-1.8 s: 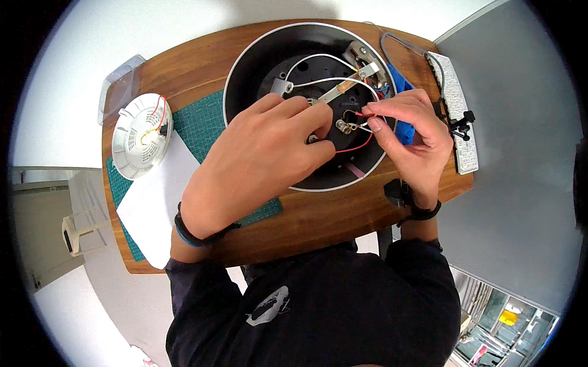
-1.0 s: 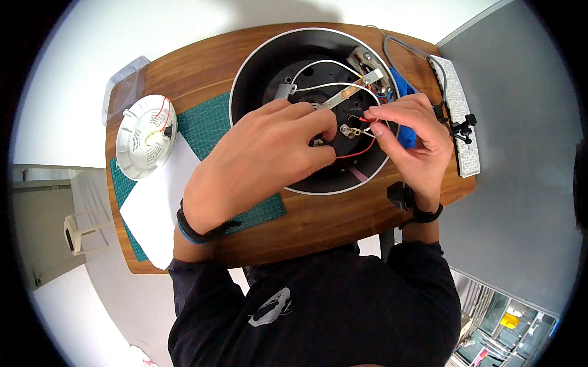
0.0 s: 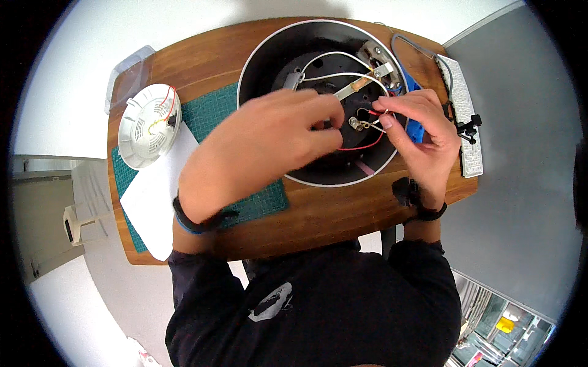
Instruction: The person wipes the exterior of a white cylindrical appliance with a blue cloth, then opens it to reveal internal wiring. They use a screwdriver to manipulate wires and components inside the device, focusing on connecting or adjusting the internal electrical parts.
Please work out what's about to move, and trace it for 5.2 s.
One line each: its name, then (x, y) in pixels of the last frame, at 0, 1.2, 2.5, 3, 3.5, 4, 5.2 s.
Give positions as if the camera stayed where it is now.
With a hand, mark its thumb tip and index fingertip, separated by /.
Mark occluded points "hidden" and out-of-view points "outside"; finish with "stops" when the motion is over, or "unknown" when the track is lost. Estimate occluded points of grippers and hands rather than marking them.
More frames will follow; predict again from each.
small metal plate with white wires: (292, 82) (272, 42) (266, 56) (272, 52) (276, 52) (266, 53) (254, 45)
left hand: (313, 143)/(327, 138) (285, 67)/(288, 15) (280, 71)/(269, 30) (284, 72)/(271, 31) (289, 74)/(275, 29) (282, 74)/(269, 28) (268, 51)/(263, 12)
right hand: (380, 118)/(381, 100) (388, 85)/(387, 41) (345, 103)/(337, 90) (341, 95)/(340, 85) (346, 92)/(347, 85) (351, 90)/(332, 58) (371, 76)/(347, 52)

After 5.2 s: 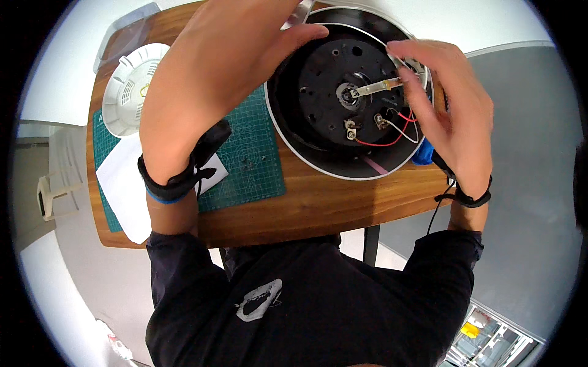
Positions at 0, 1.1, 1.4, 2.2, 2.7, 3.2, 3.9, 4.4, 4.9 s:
white cylindrical cooker body with black interior: (347, 92) (346, 86) (352, 88) (358, 88) (361, 100) (385, 108) (384, 101) stops
small metal plate with white wires: (299, 14) (304, 31) (310, 38) (307, 61) (337, 66) (367, 74) stops
left hand: (315, 24)/outside (308, 53)/(323, 8) (315, 60)/(329, 14) (308, 74)/(333, 34) (323, 91)/(342, 34) (359, 85)/(386, 28) (346, 83)/(365, 27) (341, 80)/(357, 30) (345, 93)/(379, 88)
right hand: (406, 78)/(394, 50) (371, 88)/(364, 73) (376, 90)/(372, 74) (378, 90)/(376, 76) (382, 110)/(378, 94) (401, 121)/(404, 108) (399, 105)/(402, 92) (408, 108)/(412, 97) (401, 106)/(405, 94)

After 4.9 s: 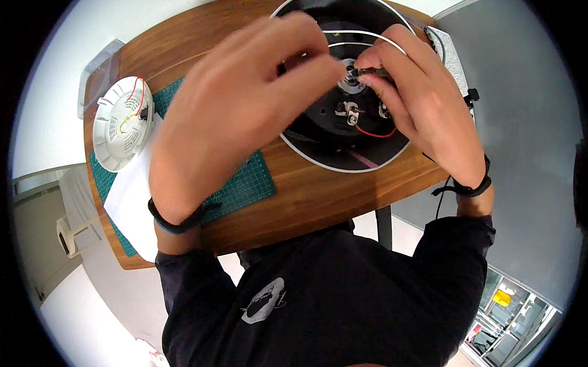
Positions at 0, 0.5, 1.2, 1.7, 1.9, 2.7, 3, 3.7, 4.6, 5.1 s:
white cylindrical cooker body with black interior: (347, 78) (331, 80) (333, 78) (334, 73) (331, 75) (330, 76) (331, 75) (329, 75) (331, 74) (338, 66)
small metal plate with white wires: (311, 55) (311, 55) (307, 31) (317, 38) (320, 40) (335, 51) (337, 49) (323, 4) (322, 6) outside
left hand: (296, 82)/(330, 66) (323, 115)/(348, 102) (319, 112)/(342, 100) (311, 113)/(333, 103) (312, 114)/(330, 103) (309, 116)/(328, 103) (311, 118)/(328, 104) (306, 112)/(328, 100) (300, 115)/(330, 92) (286, 78)/(312, 43)
right hand: (371, 79)/(369, 64) (361, 74)/(358, 60) (407, 40)/(385, 28) (415, 62)/(409, 30) (417, 77)/(416, 44) (404, 104)/(413, 94) (425, 84)/(409, 72) (447, 49)/(404, 26) (449, 74)/(400, 26) (458, 66)/(413, 19)

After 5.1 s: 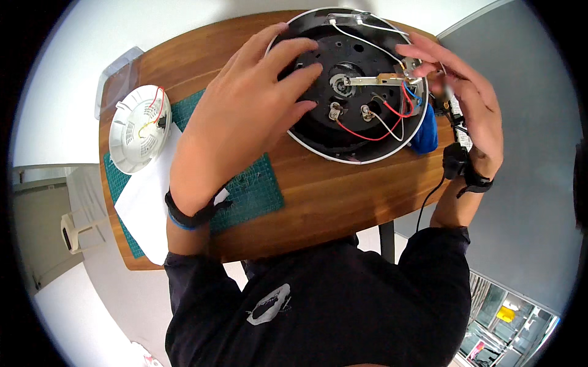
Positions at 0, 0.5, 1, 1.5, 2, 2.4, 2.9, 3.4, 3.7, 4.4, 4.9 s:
white cylindrical cooker body with black interior: (345, 86) (345, 94) (337, 96) (337, 103) (334, 94) (330, 87) stops
small metal plate with white wires: (346, 18) (349, 25) (337, 23) (332, 32) (324, 27) (300, 30) hidden hidden hidden (309, 25) (325, 12)
small dark screw: hidden hidden hidden hidden (290, 95) (289, 101) (233, 156) hidden hidden hidden hidden
left hand: (299, 97)/(323, 66) (265, 101)/(275, 65) (237, 186)/(238, 178) (225, 165)/(223, 162) (278, 100)/(287, 85) (274, 104)/(282, 91) (228, 158)/(230, 151) (235, 159)/(236, 152) (228, 158)/(231, 153) (279, 115)/(287, 104) (278, 109)/(285, 97)
right hand: (453, 84)/(412, 42) (444, 78)/(405, 39) (442, 85)/(398, 34) (446, 74)/(404, 38) (438, 55)/(403, 49) (392, 76)/(360, 71) (375, 73)/(360, 58) (380, 79)/(368, 66) (369, 84)/(361, 70) (370, 86)/(367, 71) (433, 30)/(424, 22)

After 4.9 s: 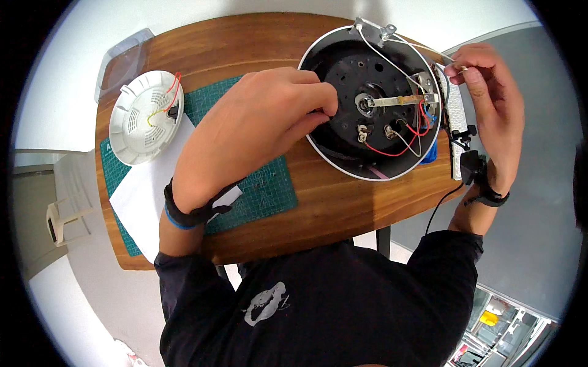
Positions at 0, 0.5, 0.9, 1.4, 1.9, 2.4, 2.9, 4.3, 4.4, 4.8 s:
small metal plate with white wires: (372, 31) (353, 113) (351, 126) (350, 127) (438, 45) (456, 32) (455, 24) (372, 109) (370, 112) (347, 118)
left hand: (316, 116)/(326, 106) (314, 99)/(322, 90) (320, 111)/(322, 102) (328, 118)/(333, 108) (327, 114)/(326, 103) (324, 116)/(327, 104) (324, 113)/(327, 102) (341, 113)/(346, 100) (340, 112)/(344, 98) (330, 108)/(337, 93)
right hand: (463, 69)/(456, 59) (438, 189)/(433, 160) (401, 164)/(405, 141) (371, 128)/(361, 101) (450, 62)/(439, 51) (459, 62)/(472, 39) (458, 21)/(459, 7) (401, 134)/(400, 120) (393, 136)/(395, 123) (363, 141)/(367, 127)

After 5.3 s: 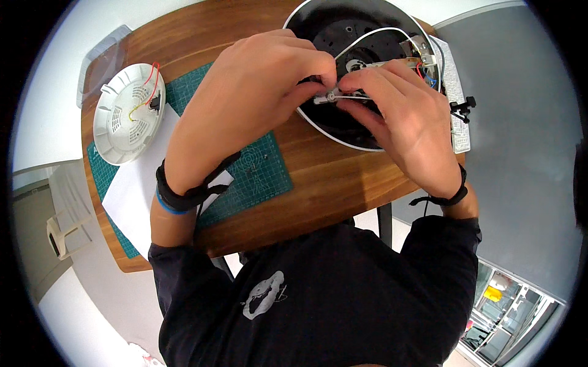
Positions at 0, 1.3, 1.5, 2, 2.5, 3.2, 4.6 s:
small metal plate with white wires: (326, 94) (322, 78) (322, 78) (335, 77) (328, 64) (331, 63) (334, 66)
small dark screw: hidden hidden hidden (344, 69) (348, 77) (354, 87) hidden
left hand: (312, 86)/(323, 77) (327, 74)/(317, 45) (326, 70)/(320, 48) (319, 82)/(330, 61) (317, 76)/(329, 67) (310, 85)/(323, 82) (308, 92)/(324, 80)
right hand: (352, 105)/(352, 90) (334, 91)/(338, 76) (333, 89)/(339, 76) (348, 79)/(353, 69) (381, 88)/(379, 74) (366, 94)/(368, 78) (348, 96)/(352, 85)

